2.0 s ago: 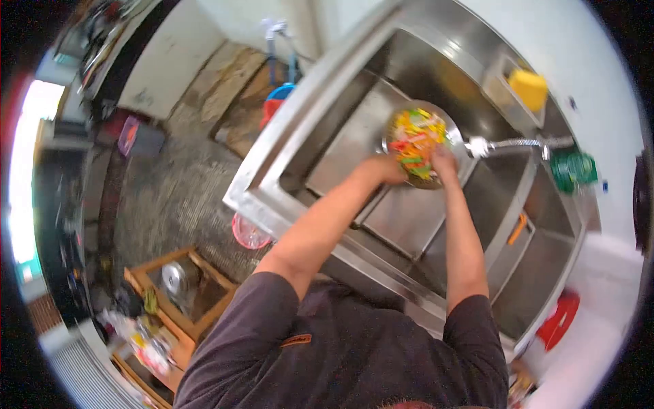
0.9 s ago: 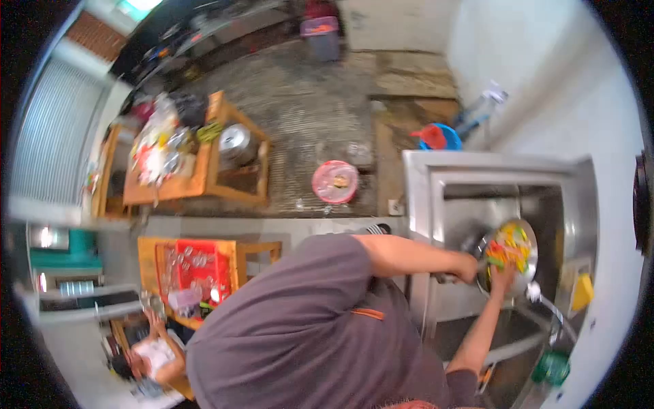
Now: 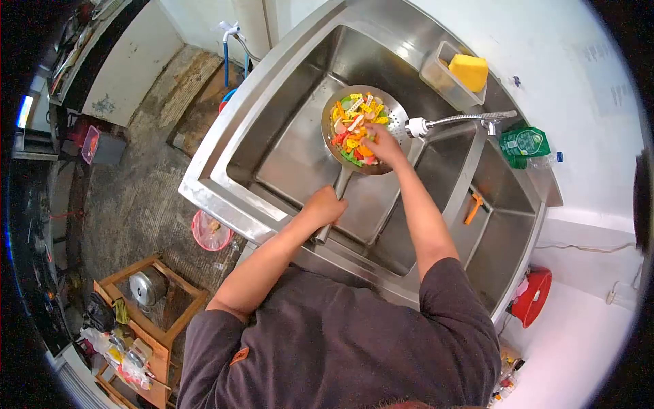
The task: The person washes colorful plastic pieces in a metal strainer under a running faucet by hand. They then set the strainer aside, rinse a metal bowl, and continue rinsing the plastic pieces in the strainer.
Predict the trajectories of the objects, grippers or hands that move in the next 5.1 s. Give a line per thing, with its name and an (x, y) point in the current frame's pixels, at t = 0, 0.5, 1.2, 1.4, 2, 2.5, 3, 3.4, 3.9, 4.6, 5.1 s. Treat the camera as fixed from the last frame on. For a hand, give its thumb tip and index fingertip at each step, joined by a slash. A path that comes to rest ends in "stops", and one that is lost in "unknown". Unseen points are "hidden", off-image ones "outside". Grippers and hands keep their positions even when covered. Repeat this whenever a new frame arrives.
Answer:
left hand: (345, 201)/(333, 204) (344, 189)/(331, 187) (340, 186)/(327, 183) (338, 183)/(326, 182) (337, 183)/(321, 179) (283, 147)/(278, 139) (235, 169)/(229, 163) (230, 170)/(226, 168) (225, 174)/(221, 173) (233, 166)/(231, 164) (234, 166)/(232, 164)
right hand: (361, 141)/(367, 122) (369, 149)/(375, 127) (364, 127)/(371, 117) (364, 134)/(366, 120) (373, 128)/(381, 119) (358, 152)/(376, 125) (379, 136)/(378, 128) (385, 129)/(383, 122) (386, 130)/(387, 124) (353, 141)/(373, 121) (378, 123)/(381, 120)

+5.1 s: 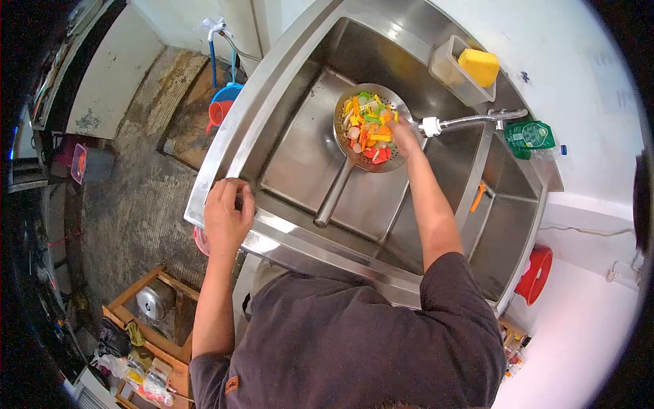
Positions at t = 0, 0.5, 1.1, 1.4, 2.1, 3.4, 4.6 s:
right hand: (386, 121)/(387, 116) (374, 132)/(387, 121) (350, 136)/(368, 106) (366, 125)/(373, 108) (361, 130)/(360, 116) (358, 144)/(379, 134) (373, 126)/(384, 112)

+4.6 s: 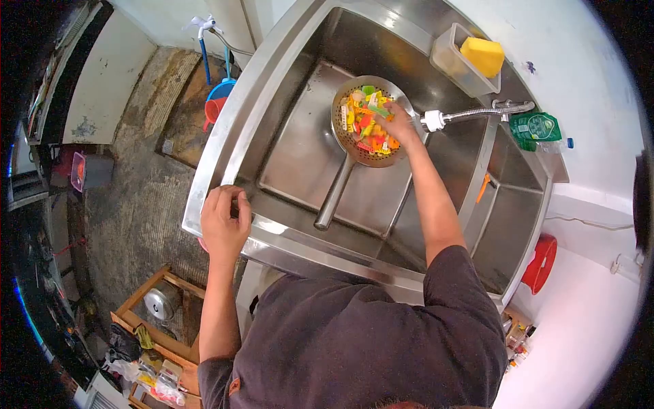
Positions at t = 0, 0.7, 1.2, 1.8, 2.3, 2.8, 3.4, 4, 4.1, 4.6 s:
long-handled metal strainer: (373, 122) (373, 122) (373, 122) (373, 122) (373, 122) (373, 122) (376, 124) (373, 107) (367, 102) (371, 91)
pile of colorful pieces: (370, 121) (370, 120) (369, 121) (371, 117) (371, 123) (373, 130) (389, 136) (395, 126) (392, 122) (399, 114)
left hand: (241, 196)/(239, 194) (241, 196)/(239, 194) (242, 195)/(240, 194) (241, 194)/(239, 193) (244, 194)/(241, 193) (295, 194)/(284, 177) (351, 194)/(341, 190) (345, 197)/(335, 200) (342, 194)/(332, 198) (346, 193)/(336, 193)
right hand: (372, 120)/(384, 104) (382, 121)/(384, 111) (392, 118)/(388, 114) (360, 125)/(368, 106) (350, 112)/(360, 92) (387, 127)/(388, 119) (404, 143)/(404, 144) (422, 137)/(417, 135) (416, 142)/(419, 142) (401, 168)/(409, 166)

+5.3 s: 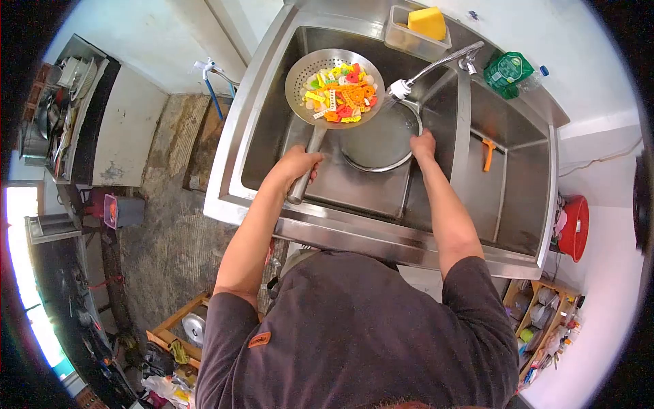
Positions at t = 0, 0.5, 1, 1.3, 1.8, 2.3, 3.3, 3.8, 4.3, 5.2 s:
long-handled metal strainer: (334, 90) (333, 92) (333, 91) (332, 88) (336, 90) (339, 91) (356, 106) (359, 113) stops
pile of colorful pieces: (340, 93) (336, 95) (330, 96) (327, 94) (330, 94) (337, 94) (356, 104) (356, 114) stops
steel bowl: (380, 134) (393, 141) (395, 145) (400, 153) (410, 164) (387, 130) (359, 120) hidden hidden (358, 123)
left hand: (323, 158)/(316, 161) (321, 159)/(316, 162) (320, 160)/(313, 162) (318, 159)/(310, 162) (320, 157)/(313, 161) (325, 157)/(318, 163) (340, 162)/(333, 163) (339, 164)/(330, 171) (283, 161)/(279, 157) (244, 199)/(236, 193)
right hand: (413, 135)/(420, 131) (411, 125)/(416, 123) (412, 109)/(416, 107) (411, 113)/(415, 110) (416, 118)/(418, 116) (420, 123)/(423, 120) (402, 116)/(408, 114) (349, 132)/(362, 103) (356, 106)/(361, 102) (348, 123)/(361, 97)

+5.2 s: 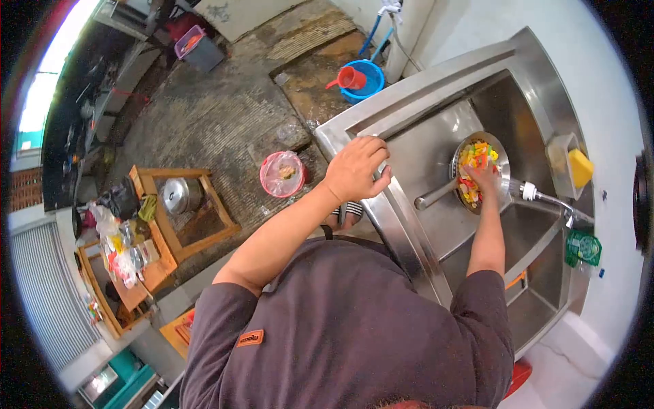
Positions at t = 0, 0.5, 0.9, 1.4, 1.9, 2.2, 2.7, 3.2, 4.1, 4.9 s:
left hand: (387, 168)/(385, 157) (382, 168)/(378, 159) (378, 165)/(372, 157) (380, 161)/(372, 154) (381, 161)/(375, 153) stops
right hand: (466, 168)/(491, 160) (484, 164)/(492, 161) (469, 169)/(488, 158) (471, 157)/(482, 151) (478, 162)/(489, 153) (469, 155)/(483, 148) (477, 164)/(489, 157) (484, 161)/(494, 156) (475, 151)/(487, 147) (474, 164)/(488, 155)

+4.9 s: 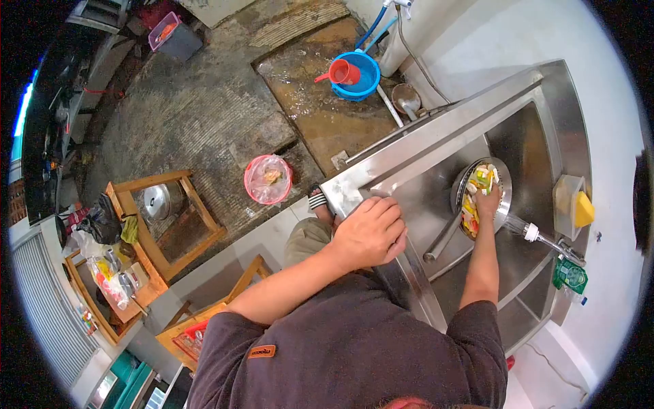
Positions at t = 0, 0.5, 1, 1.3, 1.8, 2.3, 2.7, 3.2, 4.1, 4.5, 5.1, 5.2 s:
left hand: (403, 231)/(400, 226) (404, 233)/(402, 230) (406, 236)/(405, 235) (407, 238)/(405, 236) (414, 239)/(414, 236) stops
right hand: (478, 190)/(493, 181) (470, 199)/(492, 189) (479, 209)/(491, 196) (477, 204)/(492, 198) (472, 206)/(488, 198) (491, 204)/(495, 197) (473, 205)/(484, 196) (474, 200)/(488, 191) (490, 192)/(495, 178) (473, 198)/(482, 184) (489, 197)/(496, 192) (496, 199)/(498, 194)

